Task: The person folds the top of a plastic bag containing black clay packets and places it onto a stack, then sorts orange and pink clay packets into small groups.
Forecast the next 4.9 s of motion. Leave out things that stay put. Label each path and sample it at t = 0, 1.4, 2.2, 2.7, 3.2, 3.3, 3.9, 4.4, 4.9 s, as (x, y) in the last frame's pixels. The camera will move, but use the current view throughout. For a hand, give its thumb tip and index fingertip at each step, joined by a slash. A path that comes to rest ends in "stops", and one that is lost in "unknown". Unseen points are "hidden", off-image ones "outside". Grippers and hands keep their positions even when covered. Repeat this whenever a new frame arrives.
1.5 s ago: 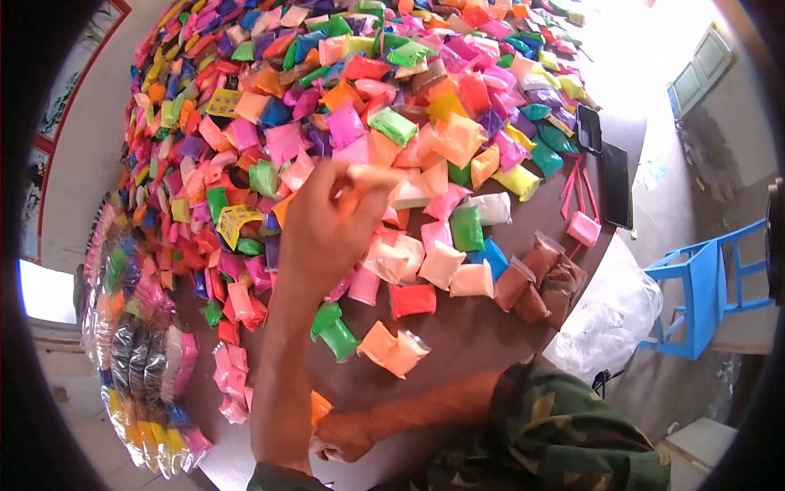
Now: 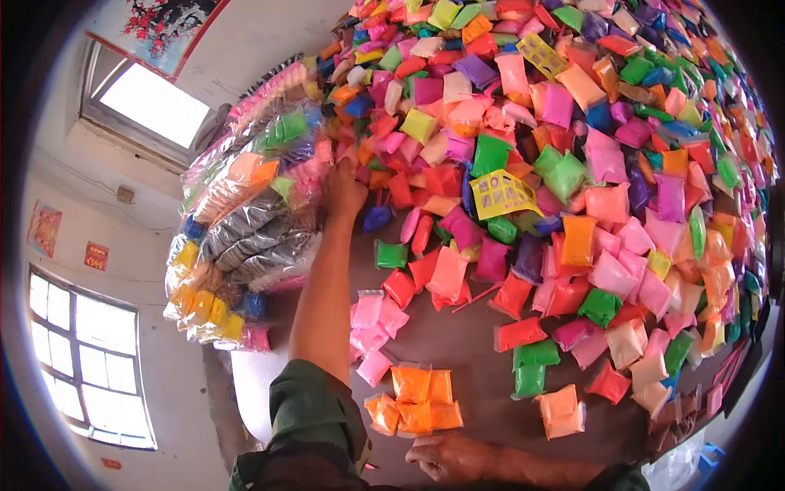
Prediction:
peach clay packets: hidden (384, 191) (405, 206) (476, 310) (316, 355) (328, 370) (403, 385) (656, 316) (690, 330)
left hand: (356, 177)/(349, 163) (383, 191)/(379, 184) (402, 208)/(398, 195) (475, 328)/(474, 302) (307, 370)/(308, 352) (317, 385)/(316, 368) (397, 411)/(395, 383) (697, 351)/(688, 309) (726, 320)/(730, 256)
right hand: (424, 454)/(423, 449) (424, 462)/(411, 458) (424, 458)/(411, 458) (425, 460)/(417, 459) (424, 459)/(415, 458) (424, 458)/(415, 458) (425, 457)/(410, 454) (411, 451)/(397, 452) (407, 451)/(387, 448)

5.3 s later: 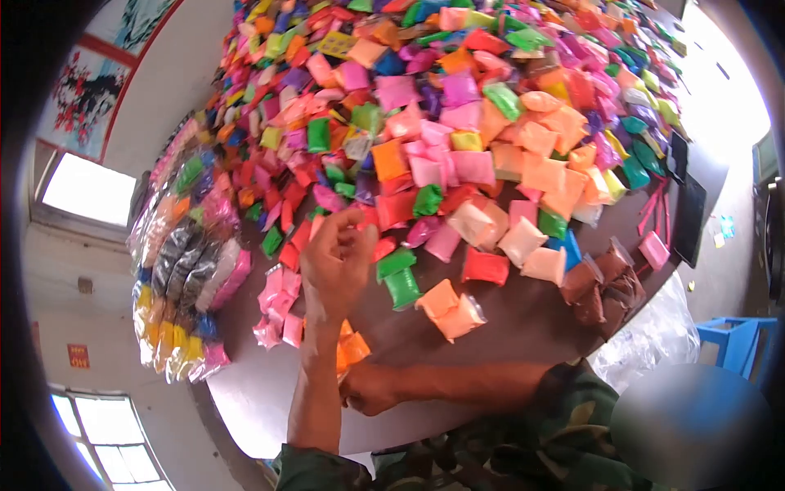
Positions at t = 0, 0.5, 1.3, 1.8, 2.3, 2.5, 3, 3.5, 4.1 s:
salmon pink clay packet: (321, 237) (321, 237) (277, 210) (278, 217) (295, 236) (307, 246) (252, 305) (268, 328) (380, 309)
left hand: (373, 229)/(360, 213) (320, 270)/(308, 259) (276, 219)/(279, 216) (264, 218)/(275, 225) (277, 239)/(290, 248) (289, 251)/(299, 258) (244, 309)/(254, 309) (258, 334)/(259, 320) (356, 316)/(363, 298)

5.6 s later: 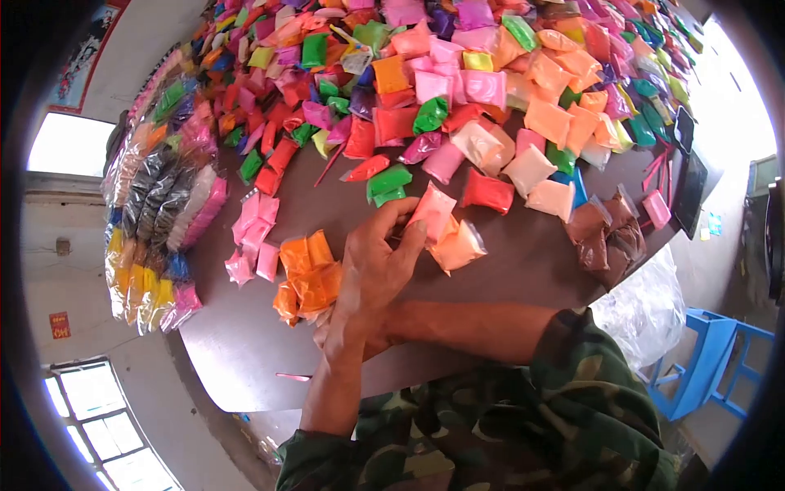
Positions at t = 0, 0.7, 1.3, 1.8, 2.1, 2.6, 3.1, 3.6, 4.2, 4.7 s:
salmon pink clay packet: (432, 212) (430, 215) (426, 9) (450, 4) stops
stacked peach clay packets: (456, 245) (456, 245) (456, 245) (456, 245) (461, 255) (251, 249) (313, 230) (521, 92) (528, 113) (524, 121)
left hand: (420, 220)/(419, 205) (419, 222)/(413, 206) (420, 49)/(399, 22) (473, 259)/(460, 212) (462, 262)/(458, 229) (227, 241)/(240, 224) (303, 212)/(315, 192) (514, 63)/(500, 58) (518, 100)/(509, 66) (528, 139)/(519, 115)
right hand: (336, 342)/(321, 339) (339, 341)/(323, 339) (337, 341)/(332, 346) (337, 345)/(316, 339) (344, 350)/(328, 347) (339, 344)/(331, 345) (339, 343)/(327, 345) (327, 343)/(296, 344) (321, 347)/(297, 337) (321, 351)/(299, 335)

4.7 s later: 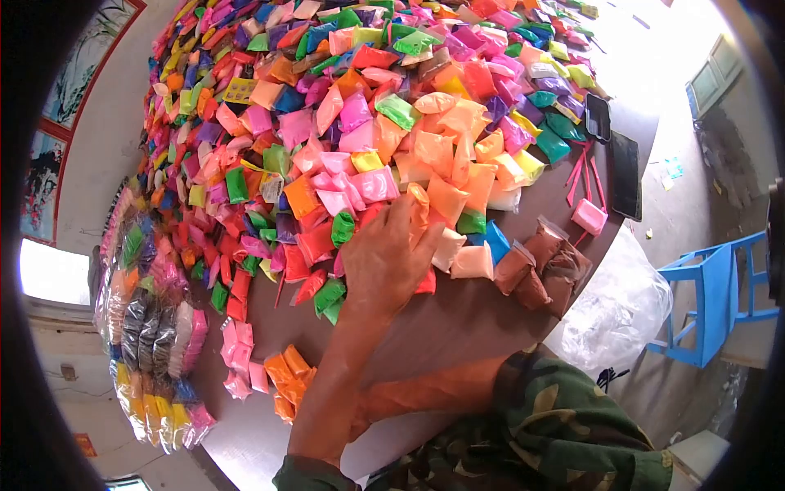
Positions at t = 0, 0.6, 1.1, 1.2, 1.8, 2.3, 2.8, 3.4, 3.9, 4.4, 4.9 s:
stacked peach clay packets: (417, 209) (403, 197) (421, 207) stops
orange clay packet: hidden hidden hidden hidden hidden hidden (183, 237) (192, 271) (257, 389) (287, 413) (290, 413)
left hand: (426, 223)/(411, 204) (398, 206)/(385, 189) (299, 224)/(286, 213) (251, 242)/(241, 237) (208, 242)/(177, 234) (195, 249)/(190, 242) (202, 242)/(197, 242) (186, 286)/(187, 277) (254, 403)/(257, 394) (270, 413)/(275, 400) (277, 409)/(282, 401)
right hand: (323, 441)/(301, 433) (326, 437)/(311, 434) (336, 433)/(329, 434) (333, 431)/(326, 434) (331, 434)/(323, 436) (330, 434)/(321, 436) (328, 433)/(321, 434) (333, 434)/(326, 436) (291, 416)/(282, 381) (284, 404)/(289, 405) (290, 403)/(289, 402)

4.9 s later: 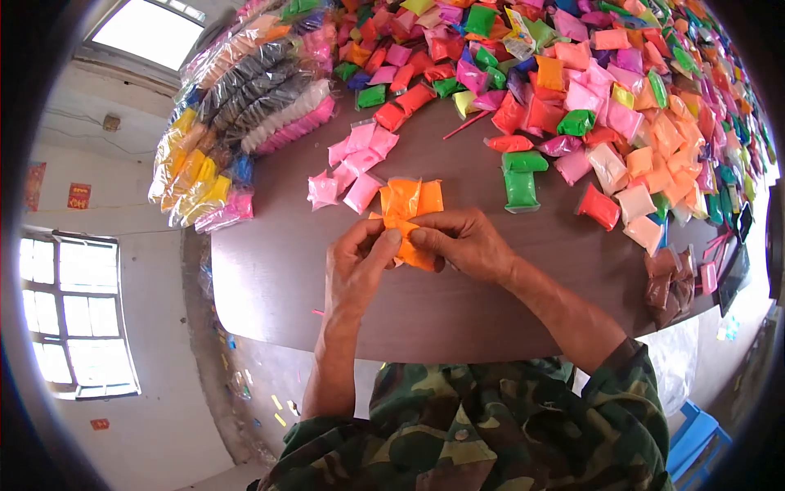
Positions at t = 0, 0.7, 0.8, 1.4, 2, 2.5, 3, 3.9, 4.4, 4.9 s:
orange clay packet: (412, 243) (405, 244) (407, 242) (393, 245) (392, 262) stops
orange clay packet: hidden hidden hidden hidden hidden (360, 49) (377, 54) (392, 225) stops
left hand: (394, 231)/(396, 227) (393, 232)/(392, 228) (395, 231)/(394, 227) (380, 229)/(368, 214) (402, 177)/(396, 165) (376, 46)/(361, 43) (391, 49)/(382, 44) (385, 152)/(374, 144) (374, 91)/(369, 70) (372, 75)/(367, 70)
right hand: (415, 234)/(403, 234) (415, 242)/(405, 232) (416, 240)/(407, 230) (441, 210)/(440, 195) (431, 235)/(427, 208) (432, 230)/(425, 206) (433, 225)/(428, 206) (435, 225)/(427, 194) stops

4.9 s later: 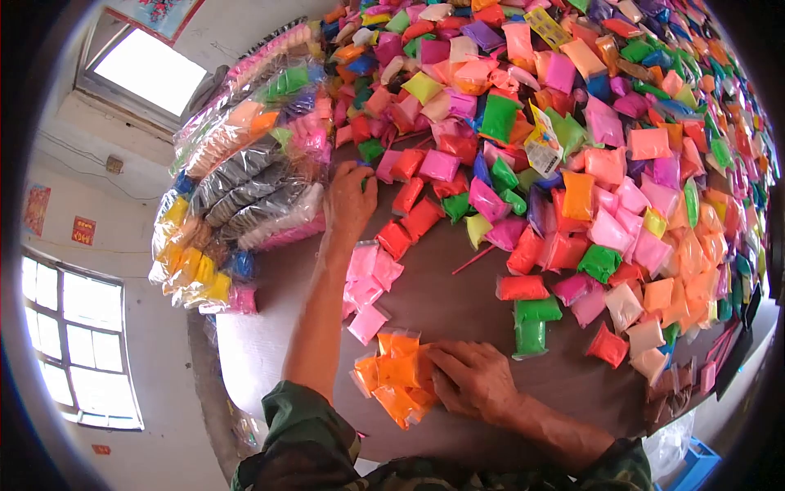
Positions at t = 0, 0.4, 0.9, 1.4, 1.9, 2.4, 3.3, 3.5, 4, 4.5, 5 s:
green and blue clay packets: (365, 182) (365, 172) (364, 157) (374, 158) (374, 158) (362, 148) (625, 25) hidden hidden hidden hidden
magenta clay packets: (389, 166) (389, 166) (389, 166) (389, 166) (389, 166) (389, 166) hidden hidden (408, 157) (459, 166) (364, 241)
left hand: (372, 180)/(367, 171) (372, 173)/(356, 155) (370, 167)/(352, 146) (382, 173)/(369, 137) (377, 177)/(377, 138) (373, 160)/(359, 137) (500, 23)/(468, 25) (396, 139)/(382, 125) (391, 166)/(386, 154) (444, 177)/(440, 141) (372, 239)/(356, 225)

